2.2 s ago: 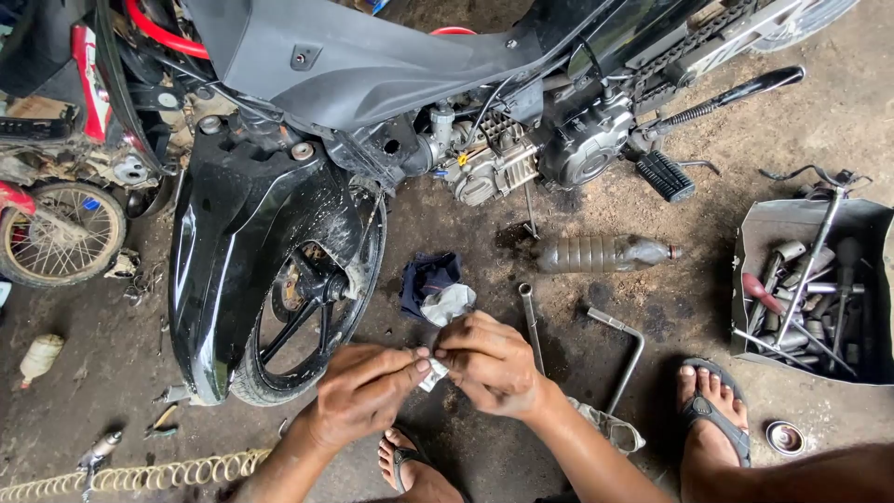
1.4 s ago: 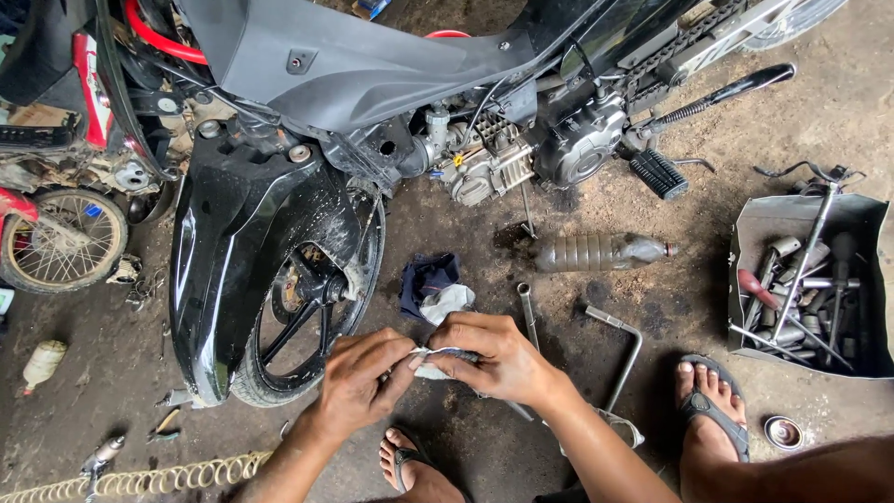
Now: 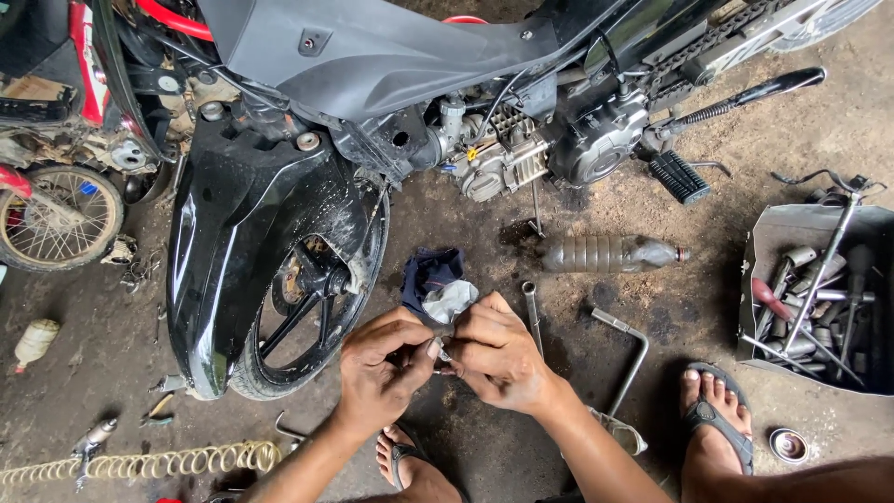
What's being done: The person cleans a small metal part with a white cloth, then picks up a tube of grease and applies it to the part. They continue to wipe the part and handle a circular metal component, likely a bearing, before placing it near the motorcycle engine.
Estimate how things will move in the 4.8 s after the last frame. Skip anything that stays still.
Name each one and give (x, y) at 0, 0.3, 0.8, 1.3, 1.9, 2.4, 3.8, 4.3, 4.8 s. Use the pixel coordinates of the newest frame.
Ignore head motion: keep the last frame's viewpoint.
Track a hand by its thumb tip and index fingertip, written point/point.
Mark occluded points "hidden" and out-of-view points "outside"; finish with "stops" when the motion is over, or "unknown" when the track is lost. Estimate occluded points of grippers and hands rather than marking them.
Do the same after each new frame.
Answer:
white and blue squeeze tube with nozzle: (447, 354) (450, 349) (455, 336) (455, 339) (470, 336) (473, 332) (522, 308) (640, 335) (636, 349)
small crumpled white foil scrap: (437, 348) (440, 344) (439, 336) (441, 337) (438, 337) (435, 332) (371, 278) (416, 298) (448, 316)
round metal cap: hidden hidden hidden hidden (420, 379) (421, 372) (378, 334) (403, 352) (420, 364)
left hand: (430, 347)/(432, 347) (434, 339)/(439, 344) (434, 347)/(435, 333) (433, 340)/(437, 328) (439, 328)/(445, 324) (433, 318)/(440, 309) (350, 257)/(357, 275) (395, 287)/(400, 284) (431, 320)/(424, 306)
right hand: (453, 356)/(466, 369) (455, 349)/(476, 364) (462, 340)/(457, 337) (453, 340)/(455, 336) (451, 333)/(455, 341) (449, 330)/(458, 334) (523, 318)/(529, 321) (623, 337)/(653, 341) (468, 334)/(471, 312)

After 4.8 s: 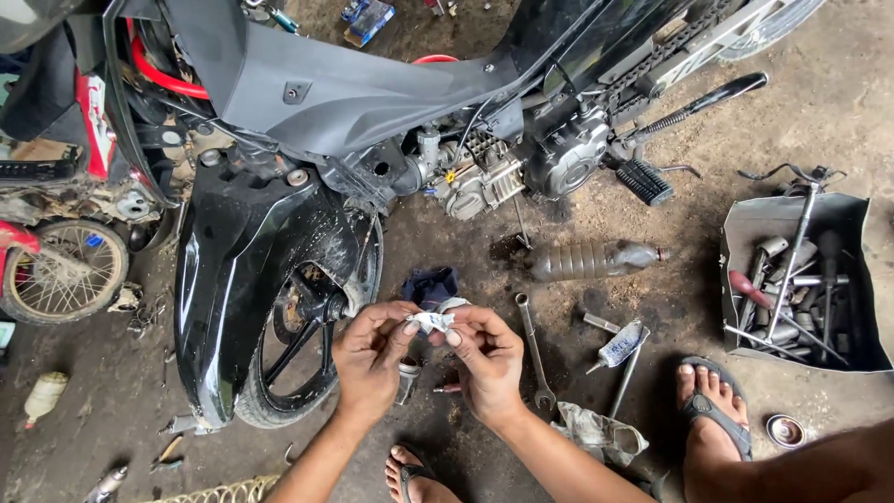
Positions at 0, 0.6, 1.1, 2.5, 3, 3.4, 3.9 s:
small crumpled white foil scrap: (430, 323) (432, 331) (428, 338) (414, 351) (422, 319) (426, 323) (425, 313)
round metal cap: (408, 369) (406, 377) hidden (390, 390) (399, 387) (413, 384) (412, 380)
left hand: (415, 329)/(408, 316) (424, 343)/(421, 329) (421, 345)/(423, 333) (409, 358)/(412, 341) (424, 349)/(418, 325) (421, 340)/(421, 322) (421, 335)/(421, 323)
right hand: (449, 338)/(451, 317) (441, 339)/(446, 327) (440, 342)/(443, 340) (430, 344)/(422, 350) (435, 334)/(433, 337) (442, 332)/(432, 331) (440, 321)/(430, 326)

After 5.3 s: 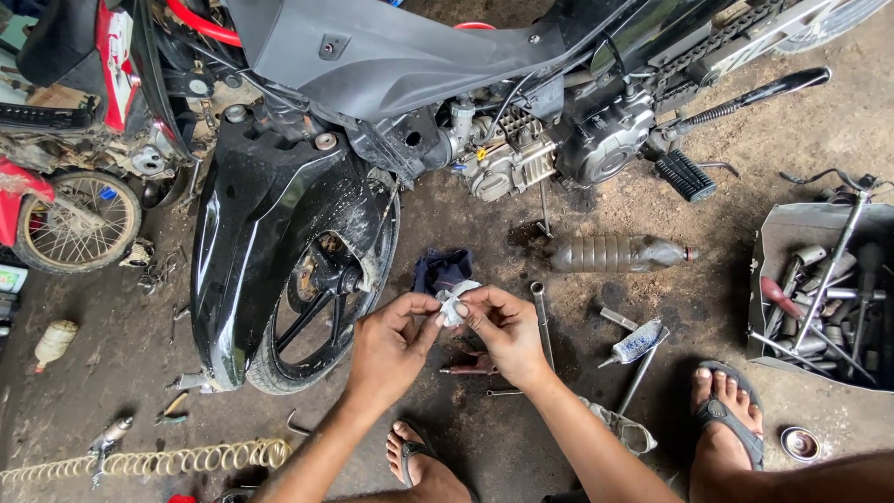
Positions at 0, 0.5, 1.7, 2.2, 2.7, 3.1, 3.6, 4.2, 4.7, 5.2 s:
right hand: (450, 309)/(451, 303) (456, 312)/(457, 320) (466, 296)/(462, 299) (459, 309)/(455, 303) (460, 307)/(457, 309) (464, 307)/(462, 288) (468, 306)/(464, 303) (466, 310)/(460, 309) (461, 309)/(453, 301) (459, 306)/(454, 302)

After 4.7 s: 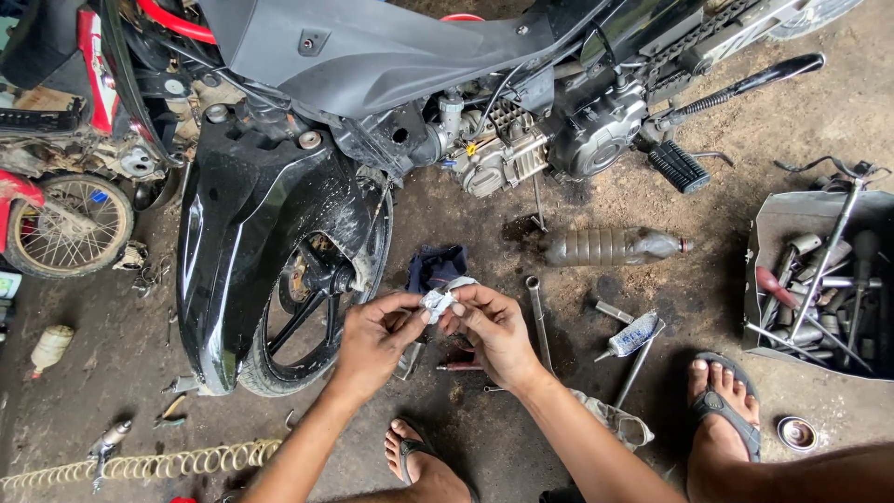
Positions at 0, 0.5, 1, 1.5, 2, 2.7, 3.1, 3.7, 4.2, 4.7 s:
white and blue squeeze tube with nozzle: (633, 334) (633, 334) (633, 334) (633, 334) (633, 334) (628, 311) (619, 308) (427, 309) (416, 316) (409, 328)
small crumpled white foil scrap: (437, 303) (438, 306) (436, 304) (439, 305) (448, 383) stops
left hand: (429, 320)/(430, 304) (430, 321)/(433, 310) (426, 326)/(431, 316) (434, 322)/(431, 306) (433, 324)/(424, 317) (439, 343)/(438, 330) (442, 349)/(441, 328) (434, 316)/(429, 309) (428, 316)/(419, 325) (414, 313)/(411, 345)
right hand: (454, 308)/(445, 299) (452, 305)/(446, 301) (451, 309)/(444, 306) (435, 317)/(443, 301) (511, 341)/(511, 345) (626, 323)/(638, 320) (626, 317)/(627, 313) (435, 326)/(450, 320) (427, 324)/(439, 342) (427, 347)/(439, 364)

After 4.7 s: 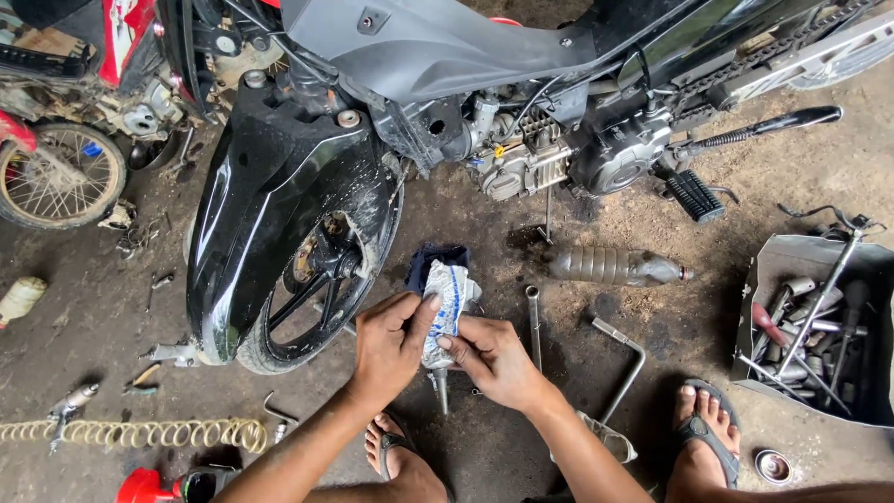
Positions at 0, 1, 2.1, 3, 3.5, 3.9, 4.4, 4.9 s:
white and blue squeeze tube with nozzle: (443, 316) (462, 331) (459, 368) (463, 353) (468, 348) (459, 356) (440, 373) (468, 333)
left hand: (437, 304)/(429, 336) (465, 318)/(450, 330) (458, 358)/(454, 337) (447, 344)/(449, 334) (451, 339)/(446, 334) (455, 339)/(451, 335) (449, 351)/(454, 335) (443, 305)/(440, 304)
right hand: (443, 339)/(452, 358) (458, 341)/(482, 368) (469, 353)/(465, 355) (466, 351)/(469, 328) (463, 353)/(462, 334) (465, 351)/(462, 332) (459, 360)/(460, 334) (482, 308)/(500, 262)

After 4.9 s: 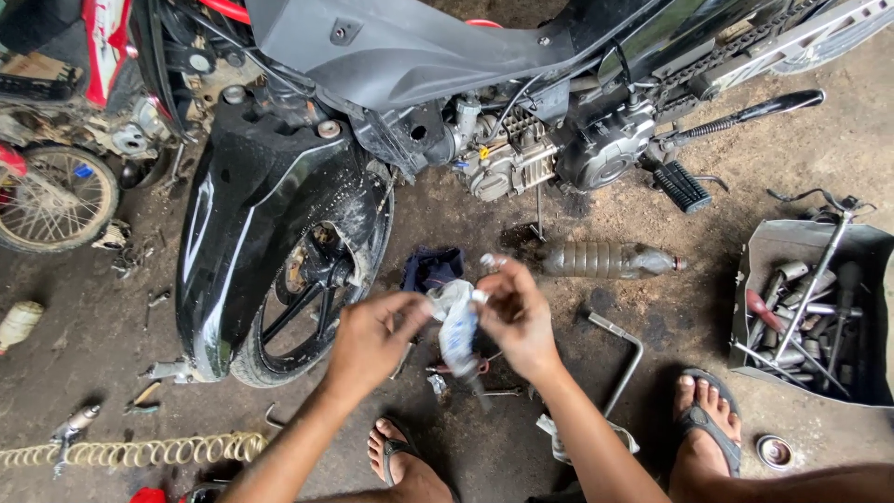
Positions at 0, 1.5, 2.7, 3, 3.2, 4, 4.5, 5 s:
white and blue squeeze tube with nozzle: (460, 335) (602, 338) stops
round metal cap: hidden (455, 290) (438, 320) (437, 314) (433, 307) (433, 291) (432, 290) (456, 310)
left hand: (433, 308)/(430, 308) (441, 314)/(443, 286) (414, 306)/(440, 300) (410, 303)/(438, 299) (408, 299)/(435, 292) (432, 319)/(416, 282) (439, 322)/(417, 298) (464, 342)/(447, 305)
right hand: (473, 309)/(488, 262) (458, 320)/(491, 288) (500, 340)/(470, 300) (495, 342)/(468, 299) (494, 341)/(466, 296) (482, 337)/(463, 288) (503, 320)/(471, 300) (504, 334)/(458, 274)

